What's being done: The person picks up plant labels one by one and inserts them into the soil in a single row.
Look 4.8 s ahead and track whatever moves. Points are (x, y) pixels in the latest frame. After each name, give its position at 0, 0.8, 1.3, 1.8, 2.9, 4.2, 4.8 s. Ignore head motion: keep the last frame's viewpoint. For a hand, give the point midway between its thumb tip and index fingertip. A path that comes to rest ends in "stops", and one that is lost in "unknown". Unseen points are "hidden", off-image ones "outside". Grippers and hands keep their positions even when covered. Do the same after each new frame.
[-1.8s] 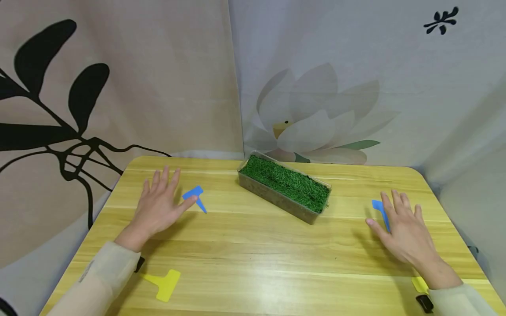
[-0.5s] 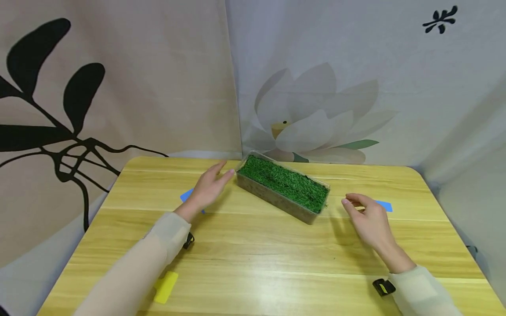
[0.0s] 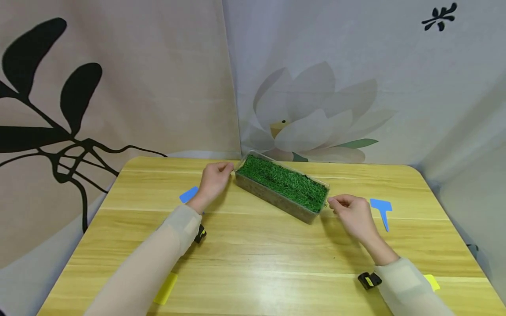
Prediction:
clear rectangular planter with green turf: (281, 187) (282, 187) (281, 189) (281, 190) (279, 196) (279, 206) (281, 214)
left hand: (230, 165) (234, 166) (233, 171) (233, 172) (229, 182) (226, 202) (226, 217)
right hand: (325, 199) (322, 199) (323, 201) (323, 200) (324, 203) (325, 208) (327, 212)

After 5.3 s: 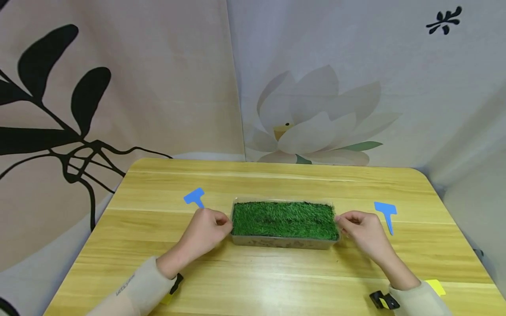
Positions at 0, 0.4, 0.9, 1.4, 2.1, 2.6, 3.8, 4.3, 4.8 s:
blue T-shaped plant label: (387, 213) (387, 213) (387, 213) (387, 213) (387, 213) (387, 213) (387, 213) (388, 216) (398, 215)
right hand: (331, 220) (334, 224) (334, 224) (334, 224) (354, 204) (371, 192) (377, 209) (380, 210) (383, 209)

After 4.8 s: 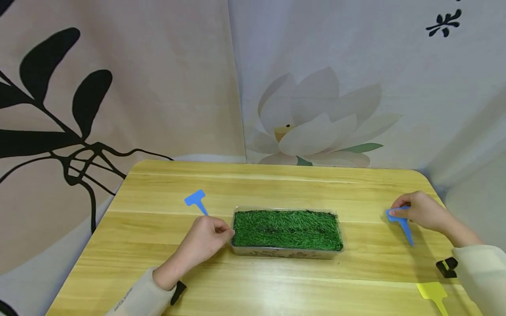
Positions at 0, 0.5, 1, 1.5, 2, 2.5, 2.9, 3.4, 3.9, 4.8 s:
blue T-shaped plant label: (402, 220) (393, 208) (377, 199) (356, 202) (338, 215) (334, 220) (330, 222) (326, 225) stops
right hand: (386, 213) (382, 201) (378, 192) (359, 199) (339, 212) (335, 218) (331, 221) (326, 226) stops

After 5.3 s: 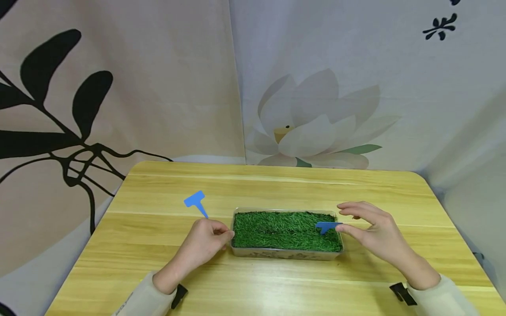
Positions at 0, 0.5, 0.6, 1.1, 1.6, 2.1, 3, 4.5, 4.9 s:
yellow T-shaped plant label: (435, 290) (435, 290) (435, 290) (435, 290) (435, 290) (435, 290) (437, 293) (443, 282) (445, 273)
right hand: (334, 223) (371, 217) (379, 217) (412, 238) (426, 276) (420, 288) (419, 292) (424, 287) (420, 271)

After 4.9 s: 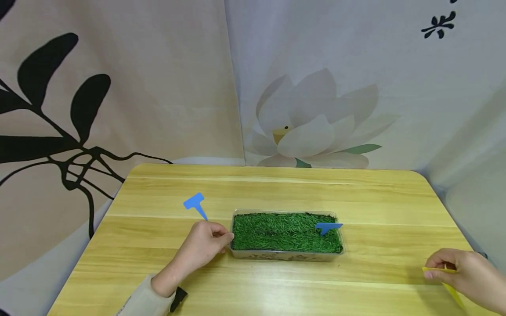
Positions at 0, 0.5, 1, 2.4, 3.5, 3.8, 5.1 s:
yellow T-shaped plant label: (444, 277) (427, 265) (414, 247) (339, 209) (304, 217) (301, 219) (296, 226)
right hand: (422, 272) (419, 261) (408, 240) (344, 206) (306, 212) (302, 215) (296, 222)

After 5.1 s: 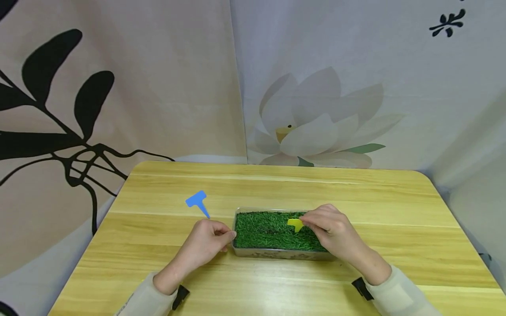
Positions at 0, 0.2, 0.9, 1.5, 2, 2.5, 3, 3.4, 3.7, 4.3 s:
right hand: (298, 222) (299, 222) (299, 222) (298, 224) (299, 224) (326, 211) (349, 222) (343, 236) (339, 237) (339, 239)

